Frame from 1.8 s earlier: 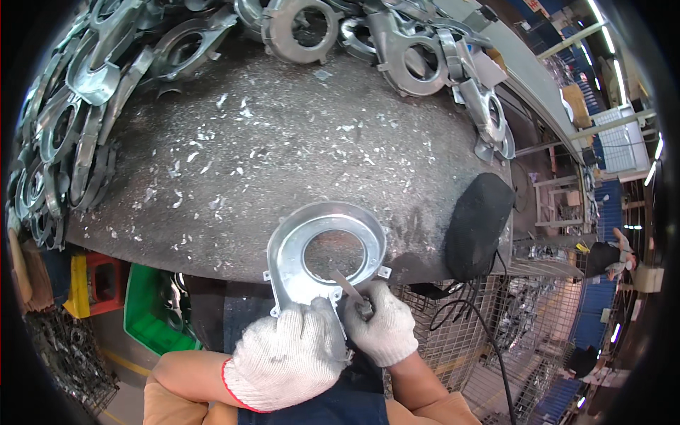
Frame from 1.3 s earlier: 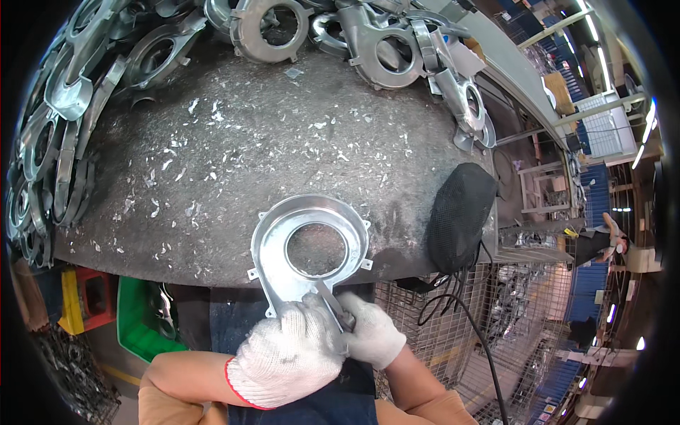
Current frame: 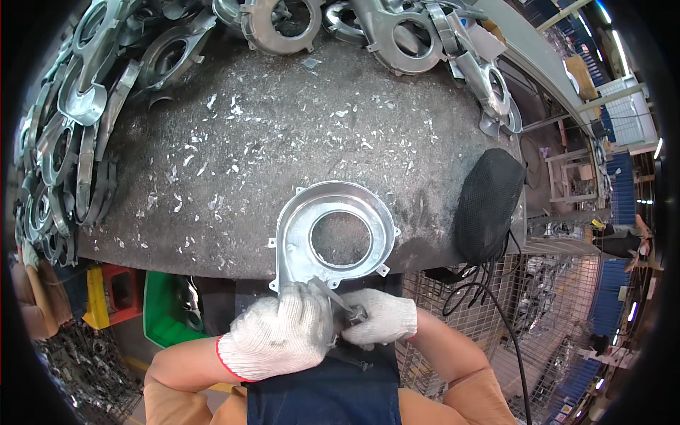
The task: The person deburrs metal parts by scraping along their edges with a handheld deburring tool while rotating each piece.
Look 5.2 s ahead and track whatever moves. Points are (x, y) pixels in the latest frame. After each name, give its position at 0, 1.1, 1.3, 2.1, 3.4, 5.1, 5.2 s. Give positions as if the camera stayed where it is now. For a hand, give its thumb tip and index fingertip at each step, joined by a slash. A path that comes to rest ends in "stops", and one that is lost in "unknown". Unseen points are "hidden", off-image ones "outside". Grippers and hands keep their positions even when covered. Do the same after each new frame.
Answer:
silver cast metal ring housing: (329, 240) (287, 265) (294, 272) (299, 268) hidden hidden hidden
silver cast metal ring housing: (403, 38) (403, 38) (403, 38) (403, 38) (403, 38) (216, 233) (211, 234)
handheld deburring file: (344, 305) (351, 316) (350, 315) (348, 306) (411, 182) hidden (428, 233)
left hand: (312, 316)/(311, 290) (246, 319)/(248, 300) (261, 328)/(256, 309) (270, 327)/(261, 315) (192, 202)/(207, 175) (254, 283)/(233, 267) (252, 286)/(226, 277)
right hand: (352, 339)/(336, 333) (330, 338)/(326, 320) (314, 326)/(311, 311) (336, 325)/(318, 306) (401, 213)/(429, 189) (406, 248)/(426, 205) (405, 248)/(419, 200)

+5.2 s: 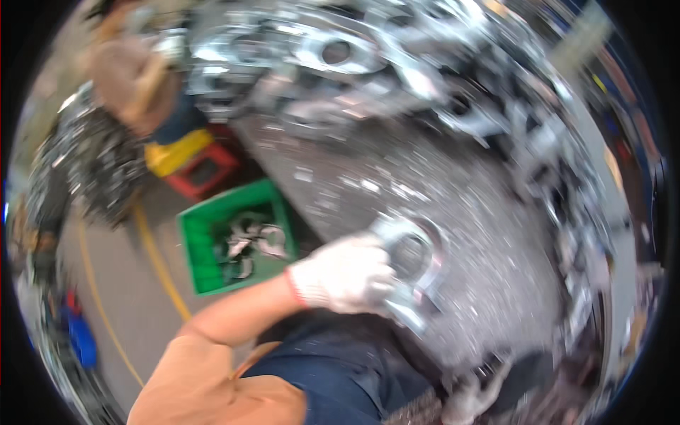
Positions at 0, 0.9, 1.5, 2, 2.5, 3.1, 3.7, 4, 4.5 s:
silver cast metal ring housing: (411, 266) (459, 264) (457, 264) (455, 269) (451, 271) (444, 281) (438, 281) stops
handheld deburring file: (487, 371) (427, 358) (425, 351) (423, 355) (415, 356) (423, 362) (423, 343) (422, 345) (425, 307)
left hand: (381, 314)/(373, 292) (403, 320)/(409, 303) (402, 320)/(415, 301) (393, 319)/(391, 300) (395, 319)/(399, 304) (397, 328)/(403, 312) (390, 301)/(420, 234) (391, 303)/(419, 237) (394, 298)/(419, 234)
right hand: (469, 369)/(498, 349) (417, 386)/(438, 360) (416, 388)/(438, 362) (416, 388)/(436, 356) (409, 384)/(427, 352) (415, 397)/(436, 368) (422, 378)/(433, 349) (424, 381)/(433, 353) (424, 352)/(434, 316)

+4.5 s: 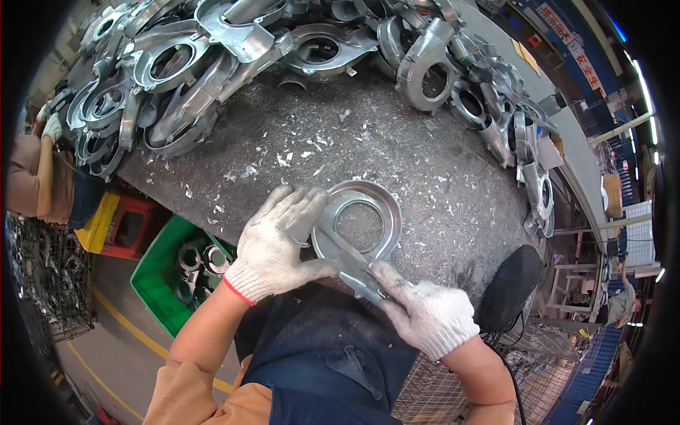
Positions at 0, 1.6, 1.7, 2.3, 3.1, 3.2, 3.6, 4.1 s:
silver cast metal ring housing: (357, 234) (361, 242) (361, 242) (379, 250) (379, 249) (379, 250) (401, 261) (405, 261)
handheld deburring file: (364, 263) (408, 246) (408, 247) (423, 264) (445, 298) (473, 324) (436, 313) (409, 287)
left hand: (328, 269)/(321, 195) (329, 273)/(329, 215) (329, 273)/(329, 215) (379, 300)/(361, 293) (365, 301)/(360, 287) (364, 300)/(357, 288) (381, 299)/(365, 297) (388, 288)/(360, 285)
right hand: (387, 308)/(379, 269) (421, 286)/(423, 251) (422, 285)/(424, 251) (437, 306)/(438, 271) (424, 311)/(442, 283) (433, 328)/(449, 312) (418, 320)/(439, 301) (409, 301)/(418, 295)

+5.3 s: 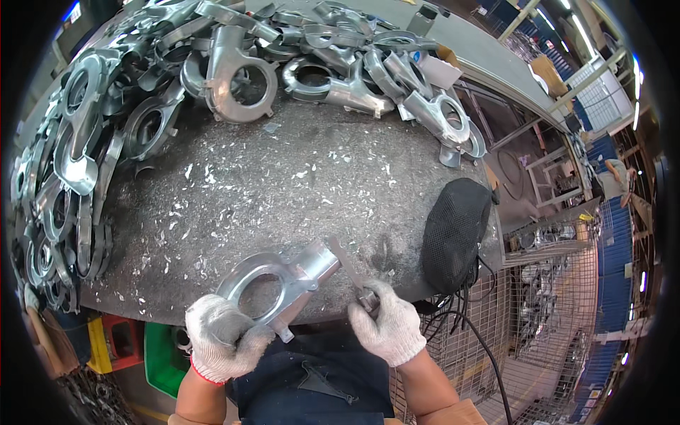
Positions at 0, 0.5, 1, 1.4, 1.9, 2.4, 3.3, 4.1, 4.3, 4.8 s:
silver cast metal ring housing: (276, 289) (277, 293) (284, 294) (291, 297) (290, 296) (284, 292) (270, 299) (274, 297) stops
handheld deburring file: (361, 289) (364, 296) (354, 307) (362, 302) (371, 307) (347, 322) (327, 347) (346, 362) (349, 362) (343, 359)
left hand: (271, 326)/(255, 336) (276, 329)/(261, 338) (297, 337)/(263, 348) (323, 336)/(292, 353) (317, 337)/(283, 352) (308, 330)/(280, 343) (255, 333)/(252, 333) (282, 357)/(259, 340) (277, 347)/(260, 340) (272, 337)/(264, 334)
right hand: (353, 304)/(365, 282) (348, 314)/(363, 297) (346, 329)/(351, 317) (351, 319)/(365, 305) (355, 335)/(358, 328) (345, 331)/(361, 316) (354, 356)/(344, 348) (370, 360)/(375, 347) (363, 364)/(367, 353) (363, 362)/(367, 349)

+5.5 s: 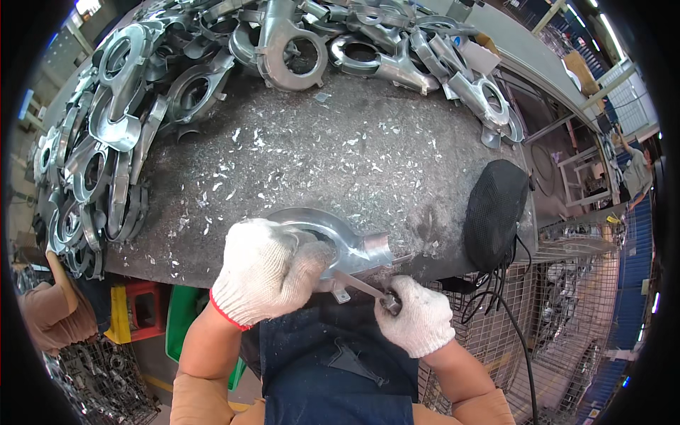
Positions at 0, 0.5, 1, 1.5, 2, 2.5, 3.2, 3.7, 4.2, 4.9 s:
silver cast metal ring housing: (324, 242) (325, 243) (330, 247) (336, 234) (339, 250) (333, 252) (325, 256) (335, 251) (322, 230) (308, 247)
handheld deburring file: (374, 293) (373, 298) (371, 301) (408, 304) (388, 299) (397, 291) (362, 300) (351, 279) (360, 273) (363, 279)
left hand: (308, 253)/(304, 265) (307, 255)/(302, 269) (305, 268)/(303, 271) (330, 316)/(326, 277) (343, 320)/(342, 303) (361, 316)/(355, 313) (332, 317)/(330, 311) (344, 301)/(332, 304) (333, 292)/(330, 274) (318, 310)/(296, 292)
right hand: (381, 300)/(390, 287) (384, 304)/(392, 290) (361, 310)/(368, 300) (388, 342)/(390, 331) (374, 313)/(379, 303) (394, 288)/(400, 279) (371, 322)/(367, 313) (364, 296)/(369, 286) (370, 295)/(370, 281) (385, 286)/(385, 274)

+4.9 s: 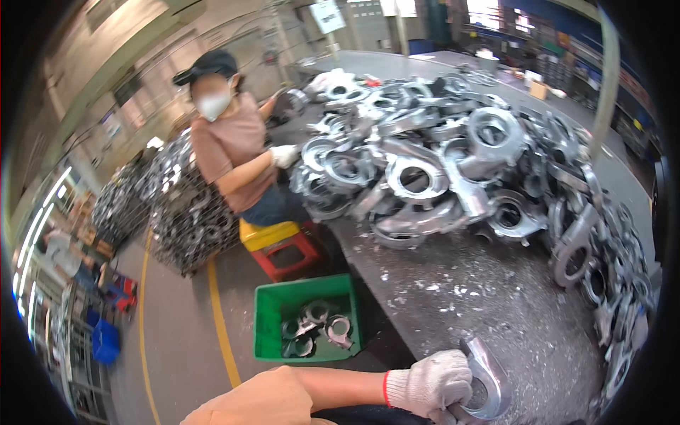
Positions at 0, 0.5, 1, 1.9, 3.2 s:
silver cast metal ring housing: (483, 382) (460, 376) (458, 380) (478, 351) hidden
left hand: (444, 418)/(453, 398) (429, 424)/(425, 392) (408, 414)/(426, 395) (454, 412)/(465, 384) (464, 345)/(459, 333)
right hand: outside outside/(463, 419) outside outside (419, 382)/(422, 370)

